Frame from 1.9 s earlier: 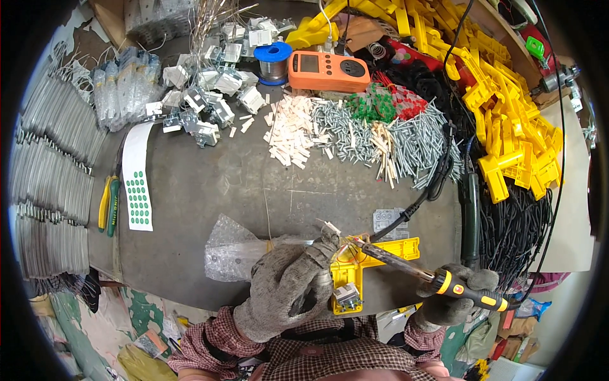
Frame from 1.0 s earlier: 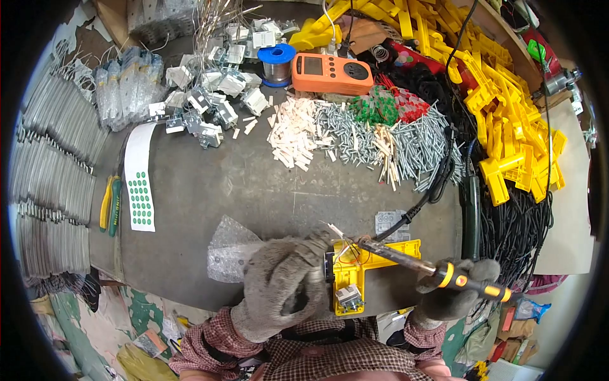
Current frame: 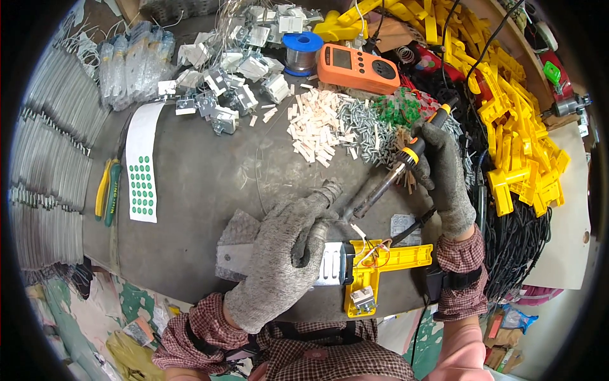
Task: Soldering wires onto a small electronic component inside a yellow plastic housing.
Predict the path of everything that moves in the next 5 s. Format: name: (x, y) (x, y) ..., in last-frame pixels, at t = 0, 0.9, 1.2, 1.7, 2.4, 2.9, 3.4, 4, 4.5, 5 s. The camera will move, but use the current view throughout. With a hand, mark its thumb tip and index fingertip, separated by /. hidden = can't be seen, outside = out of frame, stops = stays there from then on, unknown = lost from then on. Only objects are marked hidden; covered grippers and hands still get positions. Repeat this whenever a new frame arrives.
black and yellow soldering iron: (408, 157) (427, 232) (422, 227) (422, 224) (424, 229) (424, 234) (424, 237) (427, 237) (430, 236) (429, 242)
strand of solder wire: (259, 186) (297, 219) (299, 223) (301, 222) (301, 205) stops
left hand: (313, 229)/(320, 196) (316, 300)/(335, 286) (323, 303)/(346, 277) (329, 303)/(351, 280) (330, 276)/(343, 266) (320, 298)/(339, 302) (317, 301)/(340, 298) (333, 294)/(360, 282) (342, 301)/(369, 283) (336, 298)/(367, 283)
right hand: (428, 124)/(412, 140) (454, 195)/(440, 200) (442, 193)/(429, 187) (440, 191)/(429, 186) (443, 203)/(432, 197) (444, 209)/(434, 201) (446, 214)/(436, 207) (452, 215)/(441, 202) (457, 208)/(441, 204) (452, 222)/(441, 207)

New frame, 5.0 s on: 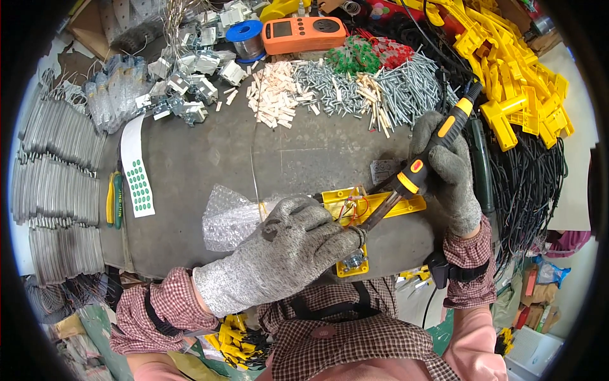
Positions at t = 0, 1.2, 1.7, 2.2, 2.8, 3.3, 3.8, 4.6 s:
black and yellow soldering iron: (409, 181) (445, 193) (439, 193) (438, 192) (431, 193) (429, 194) (428, 193) (425, 191)
strand of solder wire: (253, 167) (253, 167) (253, 167) (253, 167) (253, 167) (253, 167) (253, 167) (268, 167)
left hand: (322, 258)/(348, 236) (322, 268)/(358, 238) (324, 266)/(359, 239) (326, 268)/(360, 241) (328, 269)/(361, 238) (324, 268)/(363, 239) (321, 268)/(350, 247) (304, 267)/(327, 255)
right hand: (428, 152)/(415, 140) (475, 169)/(462, 164) (473, 166)/(454, 164) (470, 171)/(453, 158) (461, 169)/(446, 164) (457, 168)/(443, 163) (456, 164)/(442, 163) (454, 162)/(438, 163)

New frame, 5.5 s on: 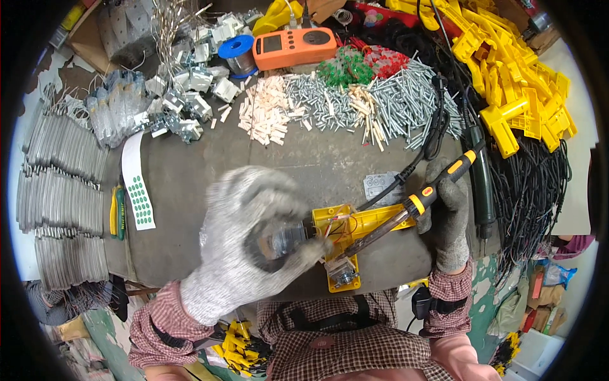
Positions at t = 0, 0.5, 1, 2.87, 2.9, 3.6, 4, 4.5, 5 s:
black and yellow soldering iron: (416, 204) (417, 206) (416, 205) (410, 199) (409, 199) (413, 198) (422, 195) (465, 86) (357, 27)
yellow plastic housing with wired component and bubble-wrapped metal end: (336, 233) (337, 242) (340, 233) (341, 228) (341, 228) (341, 228) (342, 228) (345, 226) (347, 226)
left hand: (309, 240)/(308, 226) (352, 218)/(352, 201) (314, 266)/(336, 245) (325, 269)/(354, 244) (326, 269)/(354, 244) (326, 269)/(355, 243) (328, 267)/(353, 242) (327, 266)/(358, 241) (337, 261)/(366, 238)
right hand: (443, 181)/(426, 179) (438, 181)/(422, 178) (439, 185)/(424, 179) (426, 174)/(409, 176) (426, 173)/(408, 176) (430, 171)/(411, 179) (441, 170)/(421, 176) (479, 118)/(465, 93) (355, 40)/(358, 16)

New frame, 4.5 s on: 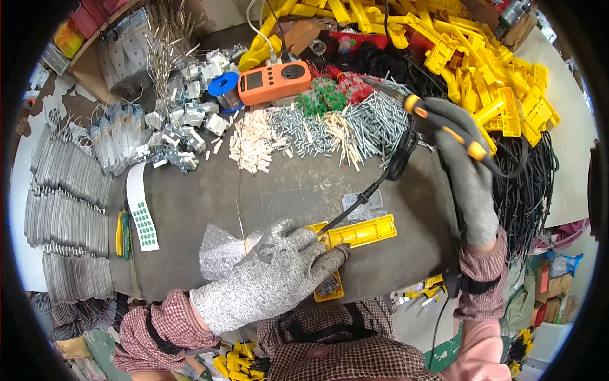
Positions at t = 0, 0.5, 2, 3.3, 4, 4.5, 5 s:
black and yellow soldering iron: (415, 105) (328, 60) (320, 49) stops
yellow plastic housing with wired component and bubble-wrapped metal end: (329, 241) (331, 241) (323, 244) (321, 244) (323, 245) (322, 246) (315, 248)
left hand: (314, 277)/(340, 253) (322, 272)/(346, 250) (315, 274)/(338, 255) (305, 280)/(326, 261) (313, 281)/(320, 268) (312, 279)/(318, 268) (287, 284)/(295, 283)
right hand: (442, 129)/(430, 107) (331, 68)/(332, 45) (336, 296)/(336, 285) (337, 299)/(338, 285) stops

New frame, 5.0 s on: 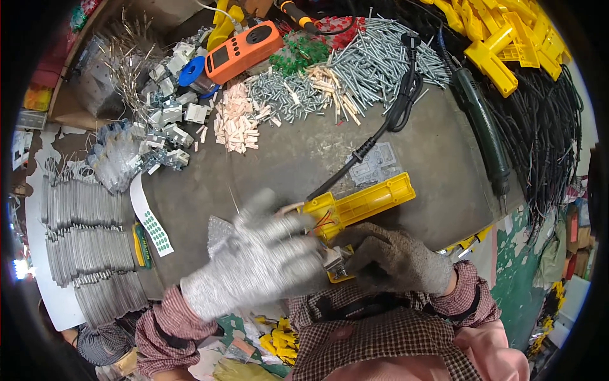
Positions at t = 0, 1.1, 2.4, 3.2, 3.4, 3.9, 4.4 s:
strand of solder wire: (231, 190) (231, 190) (231, 190) (231, 190) (231, 190) (196, 177) (184, 210)
left hand: (297, 267)/(304, 266) (300, 272)/(312, 268) (298, 268)/(313, 262) (302, 219)/(303, 201) (312, 226)/(306, 210) (251, 226)/(229, 196) (342, 288)/(333, 257)
right hand: (356, 279)/(354, 264) (356, 280)/(352, 264) (355, 279)/(356, 263) (334, 220)/(332, 197) (351, 215)/(352, 199) (389, 244)/(383, 216) (362, 268)/(341, 246)

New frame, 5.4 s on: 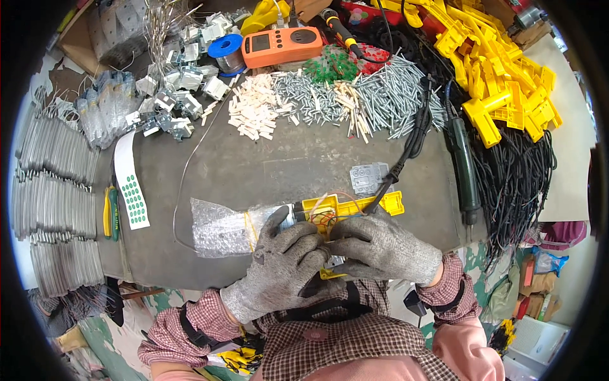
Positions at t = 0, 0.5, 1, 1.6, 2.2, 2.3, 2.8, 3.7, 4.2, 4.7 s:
yellow plastic housing with wired component and bubble-wrapped metal end: (325, 219) (324, 219) (325, 217) (326, 220) (306, 206) (306, 208) (310, 200) (298, 201) (304, 196) (303, 204)
black power cord with plug: (416, 138) (416, 138) (416, 138) (420, 137) (357, 69) (352, 70) (353, 75) (328, 73) (333, 73) (336, 78)
left hand: (332, 283)/(325, 254) (327, 285)/(331, 260) (324, 282)/(332, 264) (314, 279)/(326, 253) (296, 264)/(312, 238) (296, 265)/(311, 238) (304, 256)/(309, 239) (311, 252)/(294, 242) (320, 253)/(320, 237) (301, 283)/(321, 267)
right hand: (345, 278)/(332, 249) (345, 280)/(332, 254) (347, 273)/(325, 244) (432, 93)/(442, 83) (312, 33)/(304, 27) (306, 34)/(300, 29) (292, 36)/(295, 29) (285, 36)/(282, 20) (287, 36)/(288, 22) (297, 34)/(290, 27)

